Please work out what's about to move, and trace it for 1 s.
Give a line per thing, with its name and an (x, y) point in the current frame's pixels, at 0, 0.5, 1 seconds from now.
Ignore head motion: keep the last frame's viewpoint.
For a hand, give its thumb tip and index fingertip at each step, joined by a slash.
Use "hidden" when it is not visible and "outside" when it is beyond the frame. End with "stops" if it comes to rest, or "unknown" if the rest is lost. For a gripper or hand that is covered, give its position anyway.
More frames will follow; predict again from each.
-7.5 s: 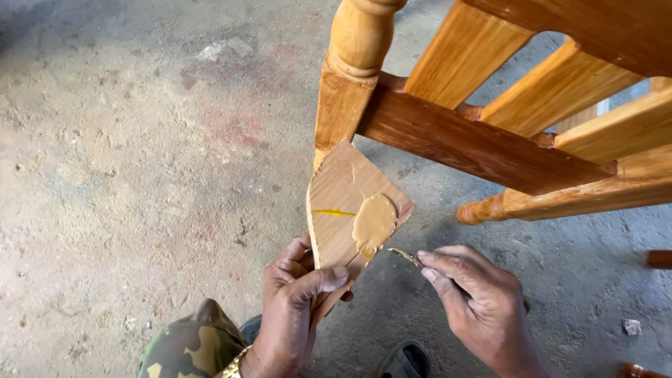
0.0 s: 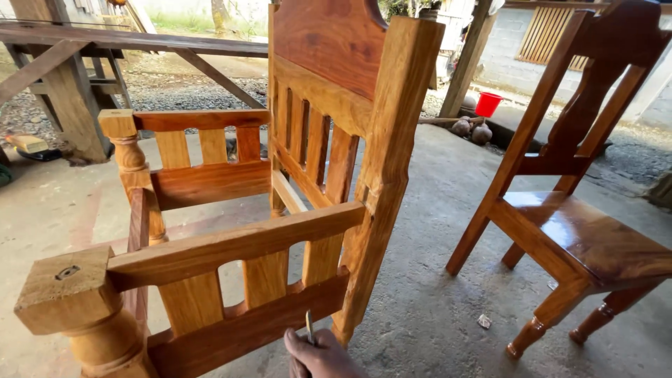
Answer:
narrow chisel with dark wooden handle: (312, 340) outside outside

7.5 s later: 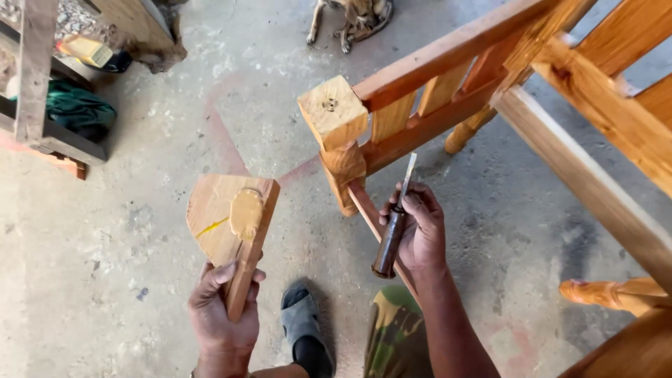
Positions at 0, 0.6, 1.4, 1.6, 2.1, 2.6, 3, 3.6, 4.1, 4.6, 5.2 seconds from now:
narrow chisel with dark wooden handle: (396, 218) (383, 223) (364, 185) (360, 189) (366, 188) (369, 184) (348, 248) (332, 243) stops
wooden board with putty: (233, 226) (249, 230) (251, 225) (251, 223) (253, 224) (255, 225) (260, 224) (254, 222) (250, 219) stops
left hand: (228, 270)/(232, 250) (247, 269)/(249, 250) (248, 266)/(251, 246) (248, 265)/(251, 245) (249, 265)/(253, 245) (251, 267)/(253, 247) (258, 268)/(258, 246) (254, 267)/(259, 246) (260, 268)/(255, 244) stops
right hand: (406, 200)/(404, 190) (384, 206)/(386, 193) (363, 186)/(367, 171) (357, 189)/(361, 175) (363, 192)/(367, 179) (367, 188)/(368, 171) (340, 236)/(332, 217) (327, 244)/(313, 231) (330, 239)/(309, 222) (328, 245)/(304, 226) (329, 244)/(303, 227)

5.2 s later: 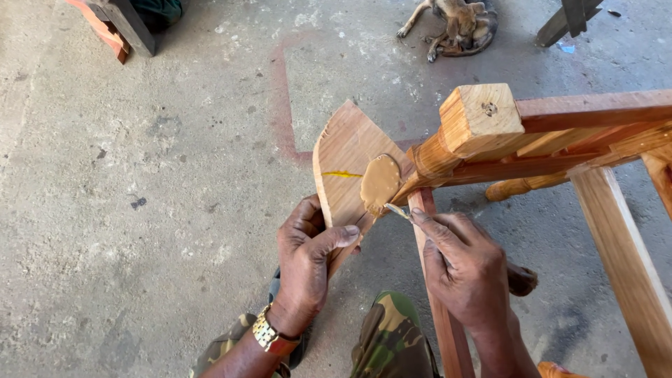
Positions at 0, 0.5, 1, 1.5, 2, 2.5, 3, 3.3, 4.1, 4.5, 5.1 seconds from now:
narrow chisel with dark wooden handle: (446, 242) (441, 250) (445, 243) (493, 207) (491, 187) (488, 186) (498, 185) (498, 186) (501, 189) stops
left hand: (350, 232)/(345, 200) (351, 232)/(346, 203) (351, 234)/(346, 204) (339, 226)/(331, 202) (338, 230)/(329, 202) (341, 229)/(331, 201) stops
right hand: (430, 239)/(418, 211) (424, 243)/(413, 218) (428, 240)/(416, 211) (492, 199)/(491, 185) (495, 181)/(503, 167) (492, 180)/(501, 167) (492, 176)/(498, 163) (489, 178)/(497, 165) (493, 184)/(503, 170) stops

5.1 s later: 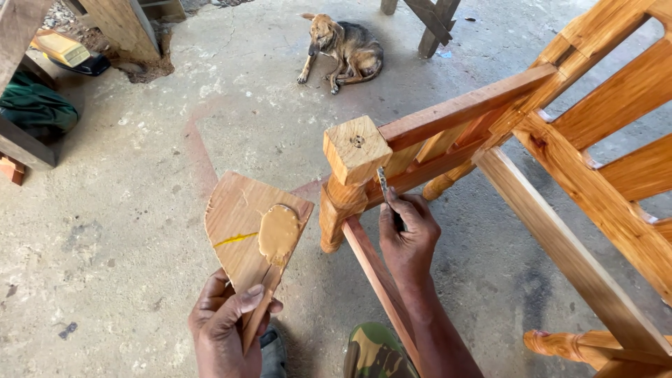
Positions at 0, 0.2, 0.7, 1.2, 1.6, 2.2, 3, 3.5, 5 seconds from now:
narrow chisel with dark wooden handle: (393, 208) (395, 207) (403, 209) (362, 261) (338, 281) (353, 323) (363, 273) (363, 275) (392, 235)
wooden board with putty: (256, 235) (256, 235) (258, 234) (273, 237) (266, 241) (233, 235) (260, 238) stops
left hand: (257, 292)/(246, 264) (256, 292)/(247, 264) (258, 292)/(249, 264) (266, 291)/(263, 266) (258, 295)/(259, 268) (229, 283)/(230, 257) (257, 291)/(254, 269) (267, 294)/(264, 269) (258, 294)/(252, 268)
right hand: (385, 206)/(387, 193) (387, 207)/(388, 194) (392, 207)/(395, 192) (357, 262)/(355, 248) (323, 280)/(319, 268) (336, 299)/(333, 287) (351, 271)/(345, 256) (344, 270)/(332, 253) (381, 234)/(377, 225)

